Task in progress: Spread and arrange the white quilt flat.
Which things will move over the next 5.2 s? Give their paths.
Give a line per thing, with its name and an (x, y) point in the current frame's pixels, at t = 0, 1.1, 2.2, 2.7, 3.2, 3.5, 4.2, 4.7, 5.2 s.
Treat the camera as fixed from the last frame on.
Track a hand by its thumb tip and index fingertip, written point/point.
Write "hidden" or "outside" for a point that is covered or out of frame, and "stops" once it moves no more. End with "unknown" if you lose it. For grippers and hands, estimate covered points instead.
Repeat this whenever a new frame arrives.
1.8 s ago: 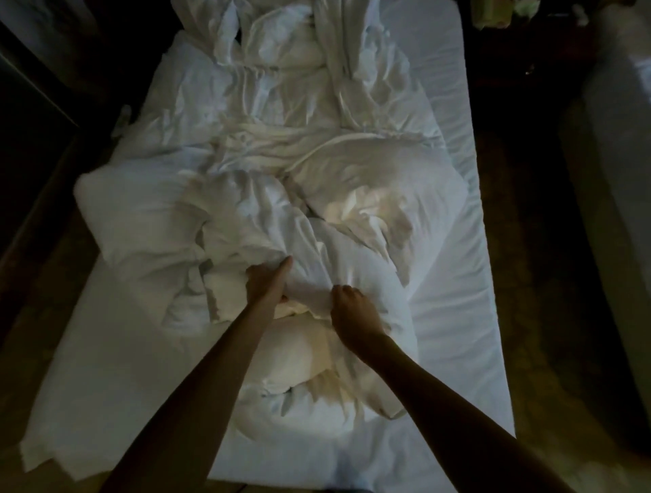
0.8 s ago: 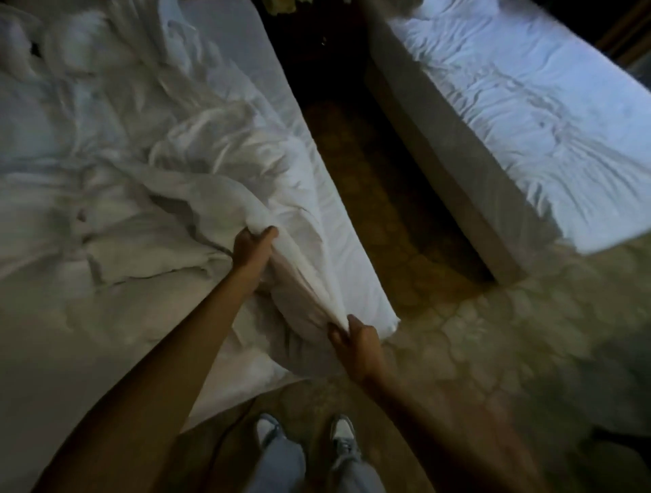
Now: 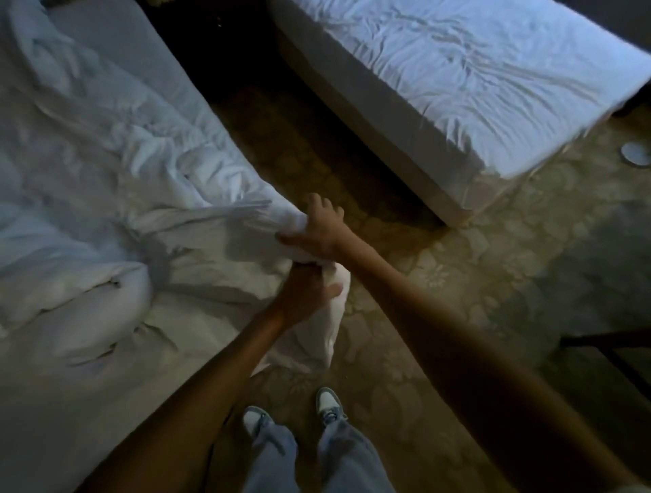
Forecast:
white quilt: (132, 213) (52, 227) outside outside outside outside outside (45, 295) (45, 295)
left hand: (343, 282)/(330, 264) (310, 225)/(316, 228) outside outside outside outside outside outside outside
right hand: (279, 235)/(307, 200) (316, 233)/(312, 232) outside/(13, 306) outside outside outside outside outside outside

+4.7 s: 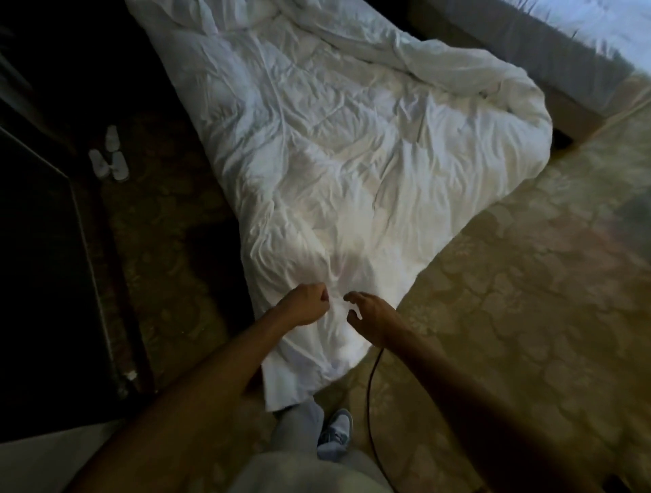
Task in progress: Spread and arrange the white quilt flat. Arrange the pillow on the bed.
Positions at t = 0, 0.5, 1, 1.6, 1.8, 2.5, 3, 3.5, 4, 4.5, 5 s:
white quilt: (346, 147) (346, 147) (346, 147) (346, 147) (346, 147) (346, 147) (346, 147) (346, 147) (346, 147) outside outside
left hand: (327, 300)/(324, 301) (394, 247)/(392, 251) (551, 151)/(545, 155) outside outside outside outside outside outside outside/(292, 9) outside
right hand: (349, 311)/(344, 296) (419, 266)/(413, 250) (555, 168)/(550, 159) outside outside outside outside outside outside outside outside

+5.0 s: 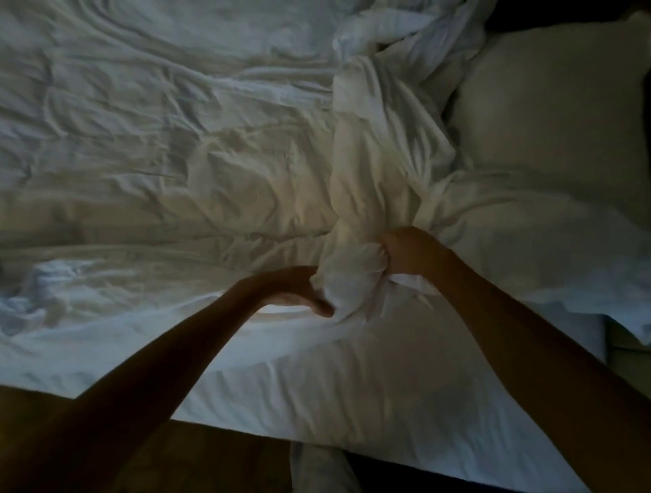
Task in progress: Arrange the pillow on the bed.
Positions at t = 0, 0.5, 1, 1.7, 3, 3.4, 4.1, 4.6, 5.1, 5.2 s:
white quilt: (193, 173) (230, 350) (220, 207) (220, 207) (527, 319) (409, 321) (341, 383) (355, 433) (337, 415) (333, 417)
left hand: (332, 318)/(332, 278) outside/(398, 460) outside (494, 431)/(506, 417) (640, 434)/outside (517, 466)/(544, 440) outside/(396, 471) outside/(401, 484) outside/(383, 478) outside/(382, 477)
right hand: (378, 261)/(379, 247) outside/(433, 464) outside (537, 448)/(541, 426) outside outside outside/(443, 453) outside outside/(468, 486) outside/(460, 484)

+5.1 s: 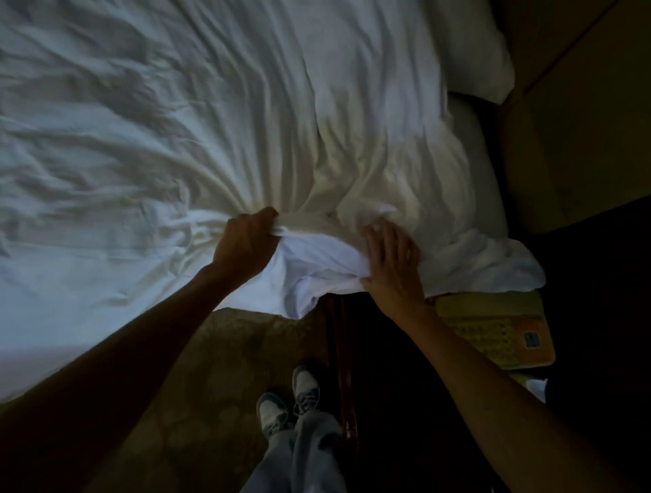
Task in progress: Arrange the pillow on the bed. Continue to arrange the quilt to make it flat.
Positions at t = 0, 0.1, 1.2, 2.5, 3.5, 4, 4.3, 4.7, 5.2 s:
white quilt: (203, 142) (197, 142) outside (7, 39) outside outside outside outside outside
left hand: (273, 227)/(274, 216) (276, 223)/(272, 214) outside (31, 83)/(10, 77) outside outside outside outside outside
right hand: (366, 282)/(372, 234) (367, 258)/(366, 237) outside (69, 64)/(71, 47) outside outside outside/(1, 17) outside outside

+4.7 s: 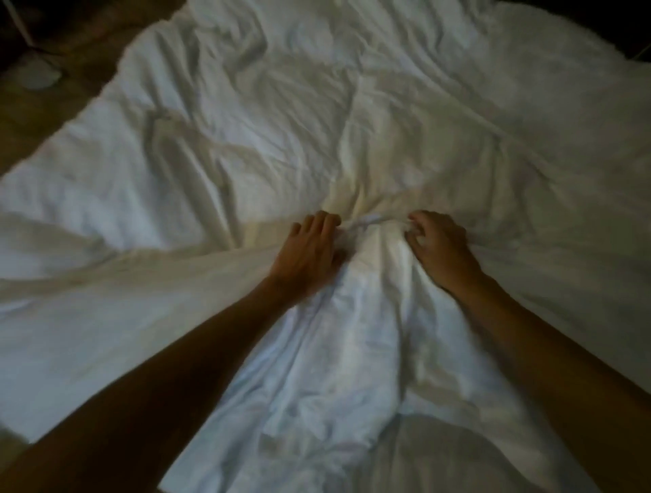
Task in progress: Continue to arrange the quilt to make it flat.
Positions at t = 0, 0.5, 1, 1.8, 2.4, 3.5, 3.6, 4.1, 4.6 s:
white quilt: (376, 188) (276, 284) (132, 333) (159, 209) (58, 206) (260, 74) (258, 86) (195, 75) outside
left hand: (342, 253)/(334, 230) (139, 427)/(119, 372) outside (11, 294)/(1, 283) outside (135, 87)/(137, 76) (136, 89)/(137, 75) (77, 119)/(72, 105) outside
right hand: (407, 233)/(411, 223) (245, 369)/(220, 320) (41, 376)/(70, 351) (43, 265)/(69, 242) outside (211, 104)/(230, 116) (214, 110)/(231, 115) (92, 94)/(95, 70) outside

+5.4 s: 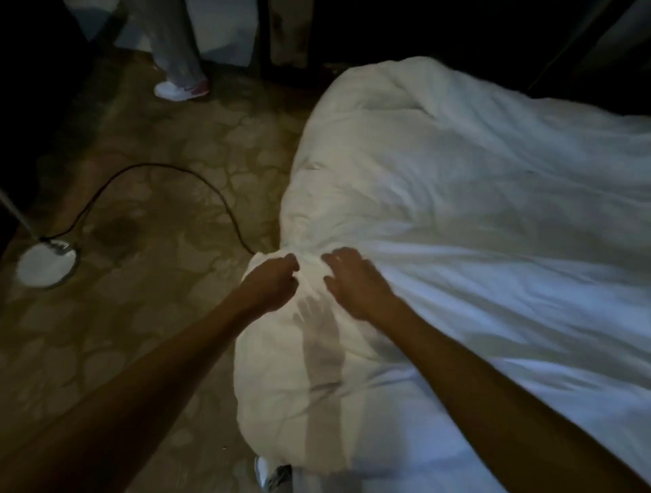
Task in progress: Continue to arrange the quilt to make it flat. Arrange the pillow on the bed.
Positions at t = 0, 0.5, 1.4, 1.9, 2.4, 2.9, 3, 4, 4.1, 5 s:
white quilt: (478, 264) (478, 264) (478, 264) (478, 264) (577, 236) (642, 246) outside outside outside outside
left hand: (293, 274)/(295, 269) outside outside outside outside outside outside outside outside outside
right hand: (326, 275)/(326, 253) outside outside outside outside outside outside outside outside outside

